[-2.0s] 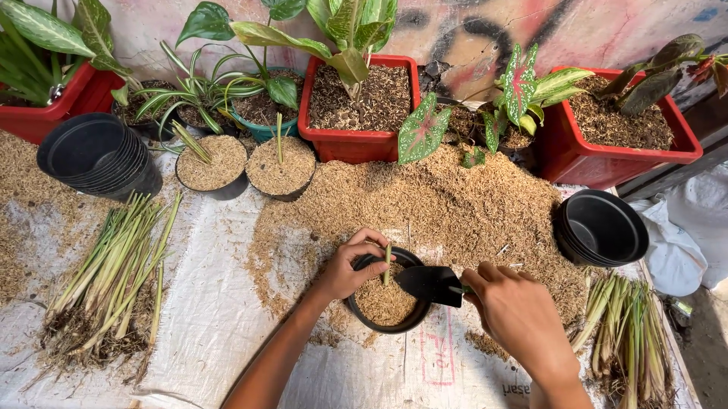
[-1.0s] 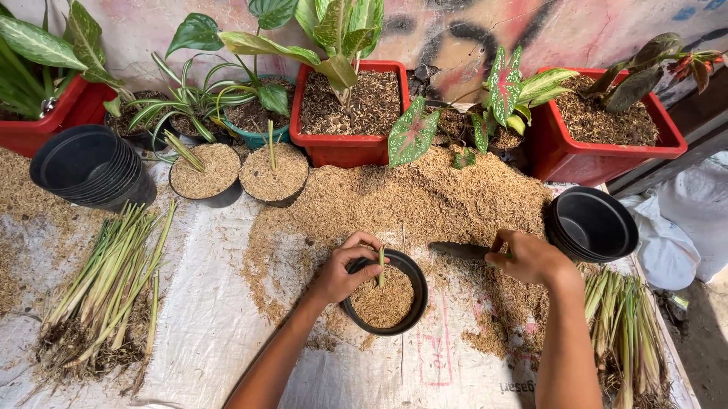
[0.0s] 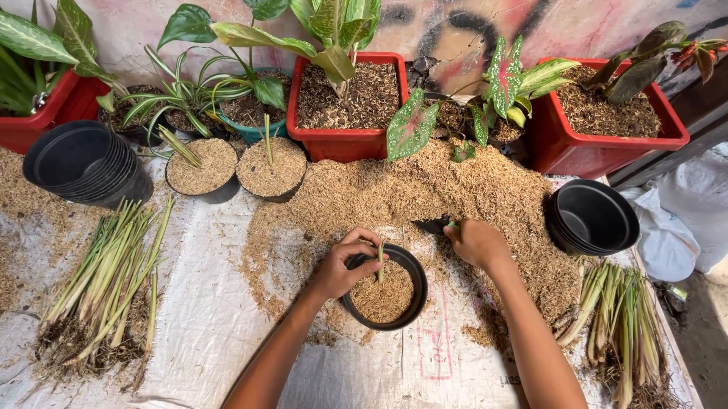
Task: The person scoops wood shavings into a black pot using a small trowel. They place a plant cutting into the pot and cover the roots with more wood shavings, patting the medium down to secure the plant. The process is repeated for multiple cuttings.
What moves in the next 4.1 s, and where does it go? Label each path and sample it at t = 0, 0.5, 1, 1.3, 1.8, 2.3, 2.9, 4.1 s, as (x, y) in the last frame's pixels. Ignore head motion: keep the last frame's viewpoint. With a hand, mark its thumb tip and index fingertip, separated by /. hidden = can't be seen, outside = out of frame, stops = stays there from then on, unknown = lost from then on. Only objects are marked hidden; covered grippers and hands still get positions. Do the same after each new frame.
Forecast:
black trowel with green handle: (439, 226) (442, 223) (433, 247) (424, 258) (436, 206) (415, 221) (419, 223) (409, 261)
right hand: (450, 232)/(460, 249) (453, 226)/(462, 238) (449, 255)/(459, 259) (445, 269)/(452, 266) (459, 223)/(449, 210) (404, 250)/(399, 229) (408, 255)/(419, 220) (408, 298)/(392, 271)

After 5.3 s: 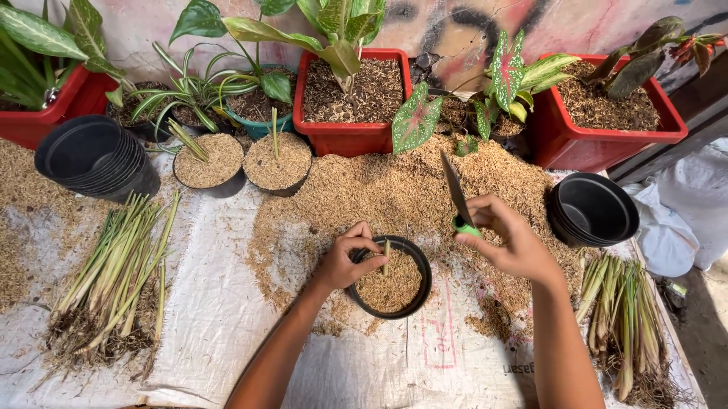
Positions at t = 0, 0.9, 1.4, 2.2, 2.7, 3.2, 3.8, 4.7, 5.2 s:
black trowel with green handle: (458, 202) (410, 217) (411, 213) (428, 241) (429, 256) (421, 251) (488, 267) (451, 227) (443, 231)
small black plastic pot: (388, 278) (388, 278) (388, 278) (389, 278) (389, 278) (389, 279) (387, 277) (385, 264) (383, 257)
green stalk cutting: (387, 257) (381, 254) (378, 254) (368, 248) stops
left hand: (386, 261)/(380, 260) (387, 262)/(382, 259) (385, 258)/(384, 255) (359, 249)/(359, 233) (363, 247)/(373, 230) (363, 248)/(376, 235) (362, 247)/(374, 236) (356, 242)/(367, 222) (353, 244)/(363, 213)
right hand: (462, 242)/(458, 215) (423, 241)/(420, 223) (429, 230)/(419, 213) (453, 255)/(448, 251) (458, 268)/(446, 270) (474, 274)/(444, 255) (512, 289)/(506, 279) (457, 233)/(454, 223) (461, 244)/(453, 236)

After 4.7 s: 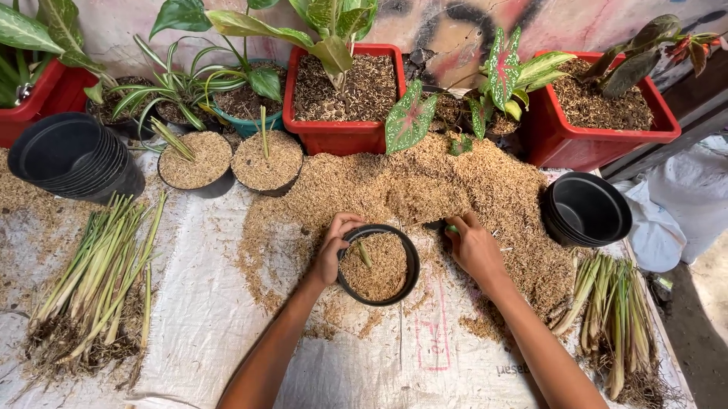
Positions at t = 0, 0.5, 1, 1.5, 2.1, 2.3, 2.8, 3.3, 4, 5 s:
black trowel with green handle: (444, 227) (437, 233) (412, 248) (398, 237) (455, 227) (454, 257) (424, 226) (424, 215) (429, 234) (401, 245)
small black plastic pot: (378, 266) (375, 259) (376, 261) (375, 261) (369, 254) (366, 257) (353, 265) (372, 260) stops
left hand: (347, 244)/(359, 223) (345, 246)/(354, 214) (342, 239)/(350, 217) (343, 241)/(351, 215) (340, 232)/(346, 212) (347, 229)/(351, 211) (343, 227)/(352, 220) (338, 242)/(342, 235) (342, 244)/(353, 232) (344, 241)/(356, 229)
right hand: (450, 233)/(447, 223) (454, 247)/(446, 238) (437, 264)/(426, 257) (438, 259)/(422, 249) (482, 257)/(474, 247) (484, 286)/(475, 277) (439, 247)/(435, 237) (434, 223)/(432, 215) (455, 250)/(446, 242) (432, 260)/(431, 259)

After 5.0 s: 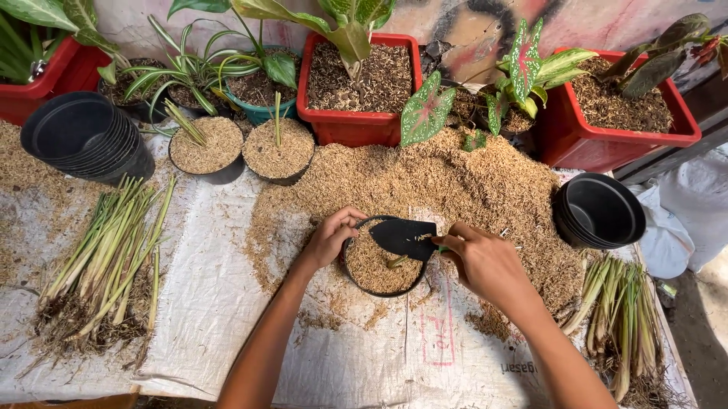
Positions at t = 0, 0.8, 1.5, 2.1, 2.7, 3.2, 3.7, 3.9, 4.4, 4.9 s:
black trowel with green handle: (414, 239) (494, 249) (448, 215) (456, 224) (423, 216) (417, 218) (461, 221) (511, 261) (495, 247) (474, 228)
left hand: (354, 233)/(367, 221) (351, 225)/(352, 225) (358, 230)/(370, 220) (358, 226)/(365, 217) (356, 218)/(370, 214) (357, 223)/(369, 221) (350, 231)/(354, 231) (355, 222)/(343, 237) (360, 232)/(368, 226) (359, 226)/(365, 214)
right hand: (445, 256)/(444, 255) (514, 275)/(512, 266) (459, 223)/(455, 213) (479, 236)/(472, 228) (456, 233)/(442, 228) (451, 228)/(445, 228) (491, 247)/(483, 242) (535, 287)/(532, 272) (507, 259)/(506, 250) (478, 234)/(475, 227)

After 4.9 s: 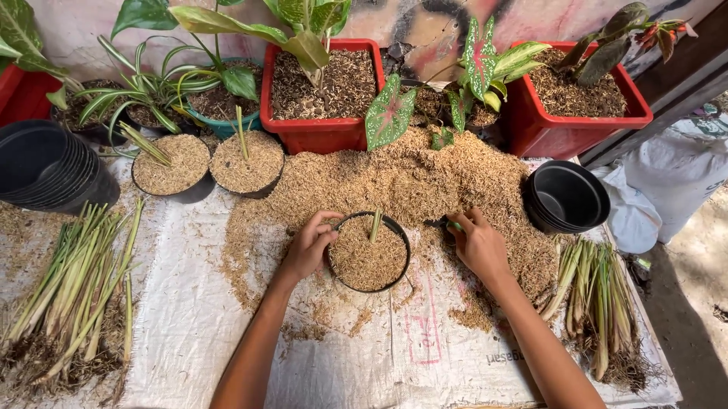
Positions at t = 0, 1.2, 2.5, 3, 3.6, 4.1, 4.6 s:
black trowel with green handle: (447, 224) (403, 222) (430, 236) (422, 212) (430, 210) (410, 224) (389, 211)
left hand: (333, 232)/(338, 220) (328, 235)/(337, 225) (334, 254)/(331, 233) (335, 263)/(333, 236) (330, 253)/(328, 231) (325, 243)/(327, 219) (326, 231)/(325, 215)
right hand: (452, 229)/(449, 222) (444, 240)/(425, 228) (452, 251)/(448, 246) (433, 221)/(430, 213) (449, 219)/(442, 209) (433, 225)/(425, 217) (427, 223)/(417, 217)

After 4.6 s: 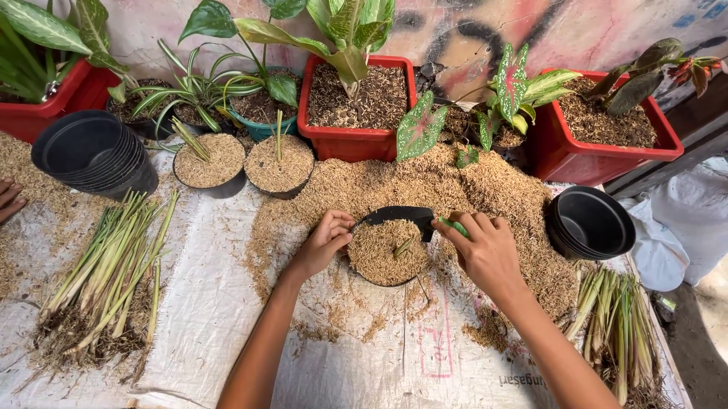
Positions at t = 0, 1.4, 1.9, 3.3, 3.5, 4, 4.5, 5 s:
black trowel with green handle: (414, 220) (454, 241) stops
small black plastic pot: (388, 250) (391, 252) (391, 252) (386, 256) (371, 263) (251, 234) (223, 224) (227, 223)
green stalk cutting: (404, 245) (404, 245) (404, 245) (399, 257) (380, 266) (248, 234) (210, 222) (210, 220)
left hand: (350, 235)/(350, 220) (388, 241)/(387, 210) (397, 260)/(390, 209) (346, 263)/(343, 239) (325, 267)/(328, 242) (189, 243)/(215, 221) (163, 233)/(188, 219) (132, 250)/(131, 248)
right hand: (451, 235)/(441, 228) (426, 265)/(431, 225) (379, 281)/(386, 210) (433, 253)/(433, 248) (423, 263)/(414, 250) (314, 225)/(292, 212) (286, 217)/(266, 209) (393, 230)/(379, 213)

